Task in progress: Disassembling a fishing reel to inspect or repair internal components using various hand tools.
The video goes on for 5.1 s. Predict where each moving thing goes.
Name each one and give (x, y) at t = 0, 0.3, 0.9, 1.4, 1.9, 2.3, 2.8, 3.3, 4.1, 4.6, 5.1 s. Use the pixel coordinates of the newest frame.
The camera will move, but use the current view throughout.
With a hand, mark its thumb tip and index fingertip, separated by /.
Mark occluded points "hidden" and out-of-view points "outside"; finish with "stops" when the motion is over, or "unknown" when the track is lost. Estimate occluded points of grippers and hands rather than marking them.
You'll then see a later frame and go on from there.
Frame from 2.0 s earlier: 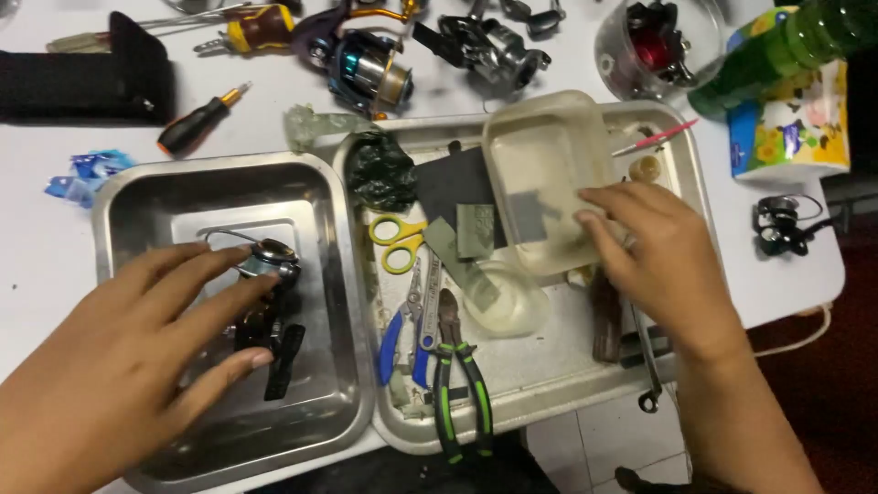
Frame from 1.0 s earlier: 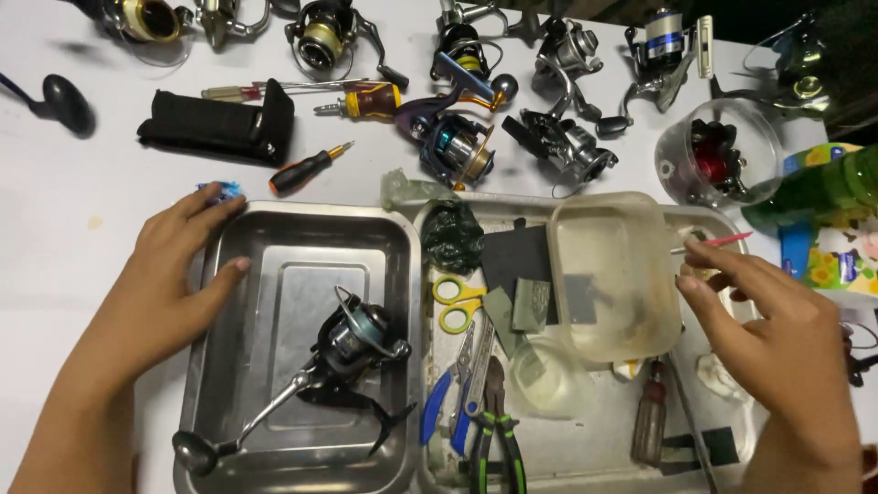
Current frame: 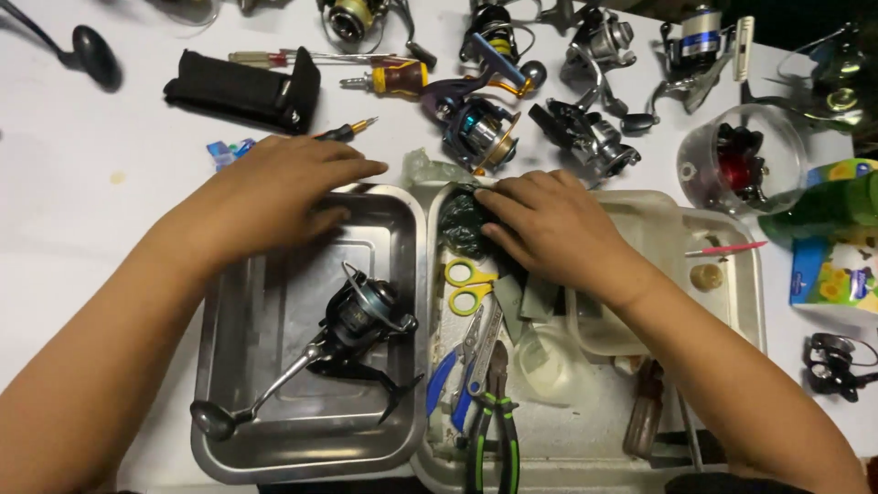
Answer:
black spinning reel with blue line: (359, 321) (359, 321) (353, 299) (423, 178) (296, 115) (201, 71) (328, 150) (353, 191) (325, 126) (301, 118) (353, 89)
silver reel crank handle with black knob: (255, 398) (255, 398) (277, 393) (486, 259) (367, 257) (275, 259) (313, 296) (272, 321) (304, 247) (274, 263) (315, 211)
thin screwdriver with clear and red handle: (280, 59) (280, 59) (280, 59) (280, 59) (280, 59) (280, 59) (280, 59) (280, 59) (280, 59) (353, 57) (363, 82)
left hand: (340, 218)/(382, 172) (338, 201)/(389, 185) (359, 187)/(385, 168) (409, 189)/(429, 108) (317, 151)/(303, 43) (138, 101)/outside (283, 158)/(336, 122) (293, 193)/(384, 166) (235, 89)/(344, 100) (198, 87)/(325, 84) (281, 24)/(348, 71)
right hand: (484, 228)/(480, 195) (452, 229)/(444, 213) (355, 275)/(373, 276) (442, 123)/(436, 128) (471, 148)/(460, 117) (420, 324)/(393, 306) (474, 30)/(446, 25) (381, 74)/(390, 62) (335, 72)/(348, 68) (403, 92)/(411, 93) (455, 85)/(406, 63)

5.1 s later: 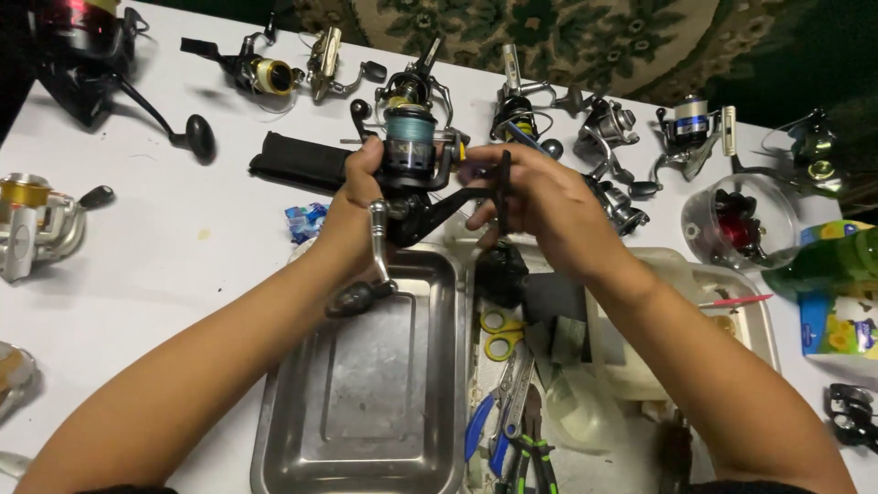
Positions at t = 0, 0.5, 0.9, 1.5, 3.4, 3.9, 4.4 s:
black spinning reel with blue line: (409, 167) (501, 208) (504, 224) (430, 269) (430, 286) stops
silver reel crank handle with black knob: (376, 268) (441, 279) (419, 308) (357, 342) stops
thin screwdriver with clear and red handle: (413, 161) (418, 179) stops
left hand: (379, 129)/(417, 158) (484, 187)/(502, 197) (512, 270)/(524, 220) (424, 310)/(412, 281) unknown
right hand: (511, 173)/(468, 155) (565, 250)/(556, 229) (549, 293)/(552, 264) (445, 345)/(457, 315) (662, 184)/(658, 171) (634, 207)/(633, 196) (760, 251)/(758, 227)

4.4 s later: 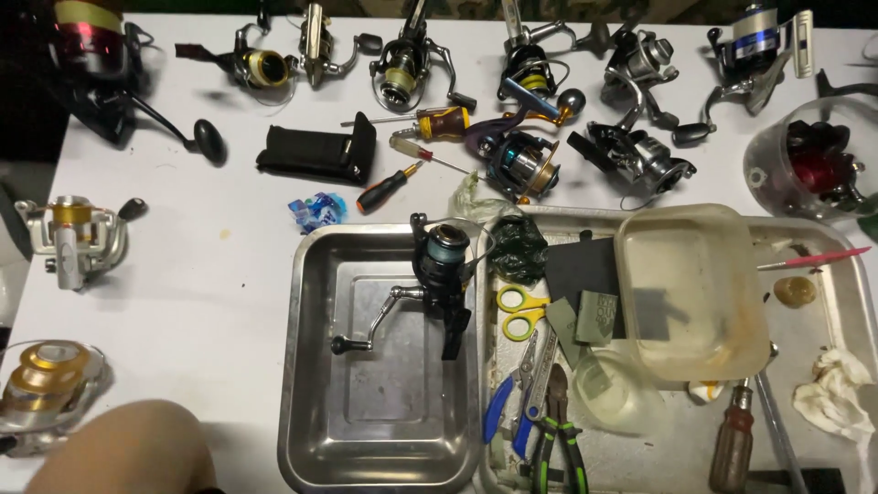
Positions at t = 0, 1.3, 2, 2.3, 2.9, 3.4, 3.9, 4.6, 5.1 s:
black spinning reel with blue line: (442, 266) (434, 212) (385, 176) (409, 195) (441, 209) stops
silver reel crank handle with black knob: (376, 324) (383, 324) (372, 298) (399, 311) (387, 333) stops
left hand: (95, 359)/(152, 340) (428, 251)/(434, 192) (356, 172)/(402, 182) (418, 228)/(410, 178) (440, 229)/(456, 209) (432, 227)/(454, 218) (431, 231)/(455, 216) (435, 224)/(449, 218) (424, 224)/(452, 217)
right hand: (800, 207)/(797, 175) (413, 231)/(414, 188) (441, 222)/(430, 210) (417, 217)/(439, 240) (441, 264)/(456, 260) (445, 264)/(437, 243) (445, 270)/(433, 255) (451, 251)/(451, 239) (438, 259)/(448, 248)

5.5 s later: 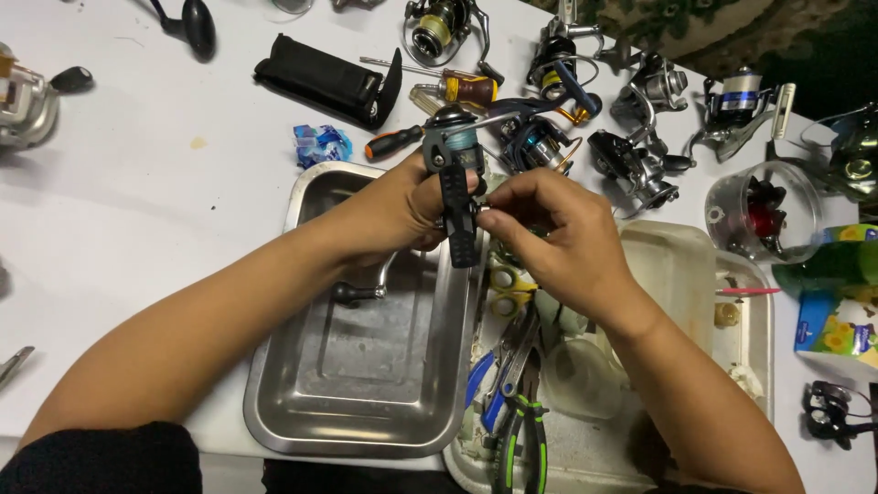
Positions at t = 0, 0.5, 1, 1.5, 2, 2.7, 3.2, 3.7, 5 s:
left hand: (479, 180)/(486, 177) (478, 166)/(487, 175) (473, 169)/(478, 176) (473, 180)/(478, 182) (467, 172)/(468, 177) (485, 183)/(492, 175) (498, 189)/(508, 153) (486, 177)/(494, 167) (486, 176)/(482, 176)
right hand: (478, 216)/(491, 199) (492, 230)/(487, 168) (498, 212)/(495, 159) (489, 205)/(487, 166) (492, 225)/(478, 165) (489, 217)/(498, 153) (487, 203)/(490, 172) (484, 187)/(488, 169) (484, 214)/(504, 167)

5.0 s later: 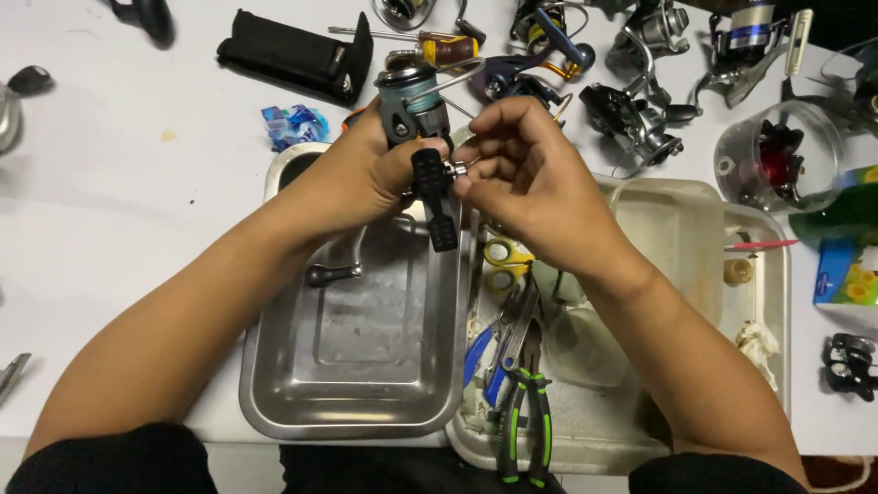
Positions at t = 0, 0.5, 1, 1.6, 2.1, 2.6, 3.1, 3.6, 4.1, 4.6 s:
black spinning reel with blue line: (417, 134) (414, 127) (413, 128) (420, 135) (417, 130) (416, 134) (374, 96) (372, 91) (404, 77) (340, 82)
silver reel crank handle with black knob: (350, 266) (351, 264) (347, 262) (349, 265) (349, 264) (343, 267) (336, 251) (403, 233) (550, 164) (454, 115)
small reel handle screw cap: (458, 170) (459, 168) (456, 162) (458, 165) (460, 167) (457, 172) (405, 231) (415, 240) (424, 248) (424, 248)
left hand: (451, 143)/(454, 143) (448, 135)/(468, 125) (445, 133)/(461, 96) (450, 154)/(454, 114) (435, 150)/(442, 114) (440, 155)/(445, 109) (384, 87)/(406, 100) (418, 92)/(449, 83) (422, 117)/(405, 64) (365, 63)/(348, 57)
right hand: (459, 185)/(476, 131) (458, 185)/(478, 126) (460, 162)/(478, 118) (462, 161)/(459, 156) (462, 183)/(471, 148) (460, 176)/(453, 142) (422, 239)/(407, 235) (435, 184)/(472, 95) (514, 51)/(500, 54) (662, 17)/outside

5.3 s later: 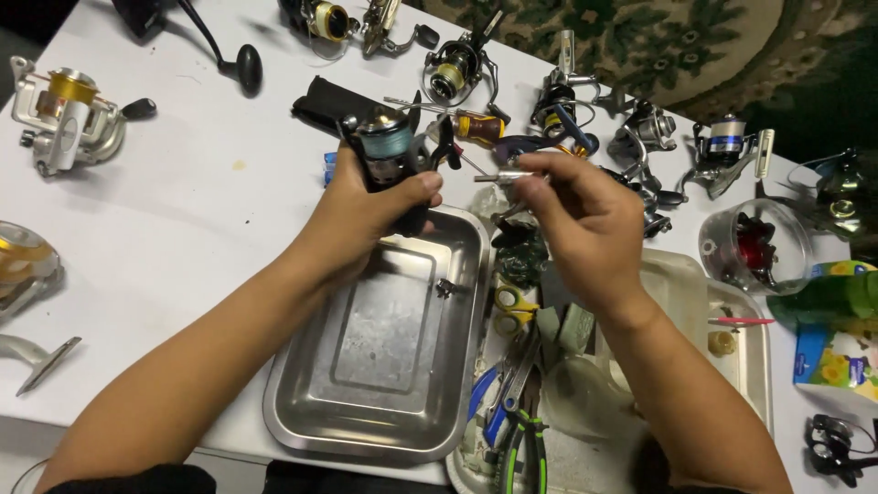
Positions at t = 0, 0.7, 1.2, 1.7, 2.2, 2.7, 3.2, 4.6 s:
black spinning reel with blue line: (392, 162) (340, 180) (341, 195) (392, 205) (478, 171) (451, 189) (433, 225) (435, 232)
silver reel crank handle with black knob: (510, 189) (418, 320) (413, 327) stops
left hand: (444, 176)/(397, 148) (332, 173)/(365, 172) (336, 194)/(381, 195) (390, 211)/(423, 207) (469, 180)/(473, 154) (446, 177)/(453, 178) (429, 209)/(441, 218) (434, 214)/(445, 225)
right hand: (521, 182)/(520, 162) (407, 296)/(399, 291) (427, 258)/(420, 248) (466, 199)/(471, 194) (544, 218)/(561, 213) (542, 218)/(544, 196) (482, 200)/(474, 186) (494, 204)/(487, 195)

